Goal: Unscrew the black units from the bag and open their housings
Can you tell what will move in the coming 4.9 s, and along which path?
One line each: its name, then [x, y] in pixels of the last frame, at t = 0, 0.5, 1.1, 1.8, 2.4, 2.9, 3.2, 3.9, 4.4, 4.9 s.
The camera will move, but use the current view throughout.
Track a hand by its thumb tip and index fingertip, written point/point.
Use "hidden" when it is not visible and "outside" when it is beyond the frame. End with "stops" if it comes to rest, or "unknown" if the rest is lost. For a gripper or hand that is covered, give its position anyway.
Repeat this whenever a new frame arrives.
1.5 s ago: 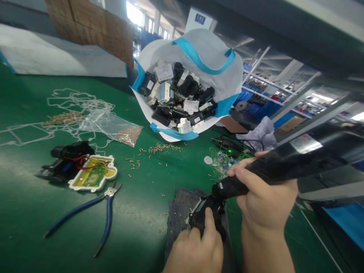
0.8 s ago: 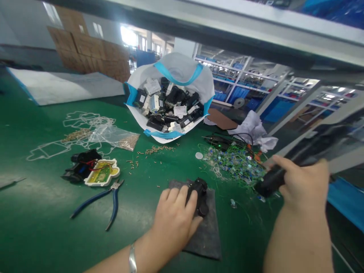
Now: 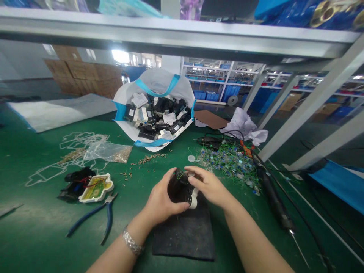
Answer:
black unit with white cover and circuit board: [183, 190] [187, 198] [184, 194] [173, 185] [175, 186] [174, 186] [171, 182] [166, 182] [177, 182] [171, 186]
green wire seal: [183, 179] [192, 188] [194, 182] [221, 163] hidden hidden hidden hidden hidden hidden
left hand: [185, 201]/[175, 169] [186, 212]/[184, 177] [183, 211]/[179, 173] [180, 197]/[173, 173] [180, 195]/[174, 173] [164, 176]/[167, 169] [164, 173]/[166, 173] [160, 171]/[166, 172] [160, 171]/[165, 175] [158, 173]/[168, 177]
right hand: [191, 177]/[186, 170] [202, 188]/[196, 187] [197, 181]/[196, 181] [226, 167]/[220, 164] [179, 186]/[179, 171] [193, 186]/[186, 170] [190, 181]/[188, 178] [180, 189]/[181, 190] [211, 173]/[210, 177] [262, 159]/[264, 161]

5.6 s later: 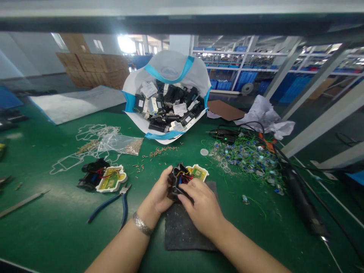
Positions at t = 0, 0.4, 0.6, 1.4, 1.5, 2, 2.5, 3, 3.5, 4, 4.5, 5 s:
black unit with white cover and circuit board: [185, 180] [186, 181] [185, 181] [190, 189] [188, 197] [185, 198] [178, 197] [178, 199] [178, 199] [178, 192] [179, 196] [168, 180]
thin white gasket: hidden [179, 189] [185, 187] [209, 182] [208, 183] [201, 190] [203, 201] [198, 200] [198, 204] [193, 208] [198, 195] [189, 199]
left hand: [174, 167]/[184, 173] [174, 168]/[184, 172] [174, 168]/[185, 173] [187, 207]/[193, 176] [180, 210]/[190, 174] [180, 196]/[180, 174] [204, 215]/[206, 212] [187, 218]/[185, 225] [176, 216]/[186, 199] [181, 205]/[182, 205] [182, 211]/[182, 215] [167, 190]/[165, 191]
right hand: [181, 195]/[178, 189] [185, 191]/[181, 197] [189, 187]/[189, 193] [210, 175]/[210, 171] [211, 177]/[210, 171] [201, 188]/[202, 189] [198, 190]/[200, 191] [208, 205]/[207, 204] [211, 211]/[206, 206] [214, 205]/[209, 202] [210, 191]/[207, 191] [197, 194]/[193, 190]

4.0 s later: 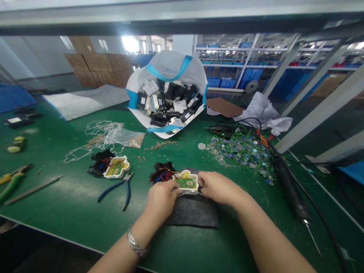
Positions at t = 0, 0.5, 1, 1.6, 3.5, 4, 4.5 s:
black electric screwdriver: [291, 188] [291, 188] [291, 188] [291, 188] [225, 135] [209, 136] [198, 136]
black unit with white cover and circuit board: [175, 179] [176, 182] [165, 165] [180, 186] stops
thin white gasket: [188, 193] [194, 182] [185, 186] [201, 186] hidden hidden hidden
left hand: [178, 189]/[178, 190] [178, 194]/[178, 197] [164, 172]/[163, 175] [199, 195]/[197, 181] [199, 209]/[195, 199] [198, 208]/[196, 199] [197, 205]/[198, 202]
right hand: [207, 190]/[202, 188] [204, 179]/[202, 178] [193, 182]/[189, 178] [207, 185]/[204, 188] [209, 143]/[225, 123] unknown

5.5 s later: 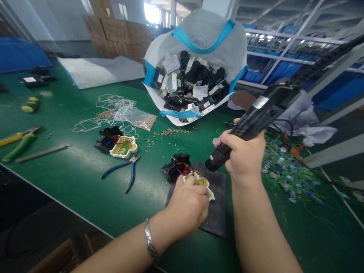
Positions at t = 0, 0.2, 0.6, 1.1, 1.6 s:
black electric screwdriver: [249, 126] [245, 128] [231, 126] [227, 128] [271, 123]
black unit with white cover and circuit board: [187, 178] [187, 178] [187, 178] [189, 177] [197, 179]
right hand: [224, 135]/[238, 129] [225, 135]/[236, 126] [219, 129]/[229, 122] [216, 131]/[224, 124] [245, 126]/[256, 119]

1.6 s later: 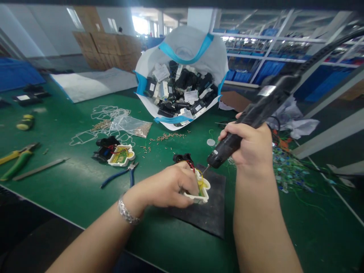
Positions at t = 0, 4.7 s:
black unit with white cover and circuit board: [191, 178] [50, 146]
left hand: [196, 199]/[201, 205] [36, 136]/[44, 142]
right hand: [227, 126]/[237, 119] [143, 156]/[143, 159]

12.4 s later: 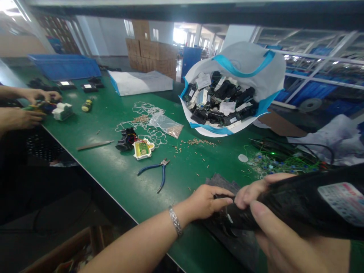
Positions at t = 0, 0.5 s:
black unit: [223, 211] [234, 212]

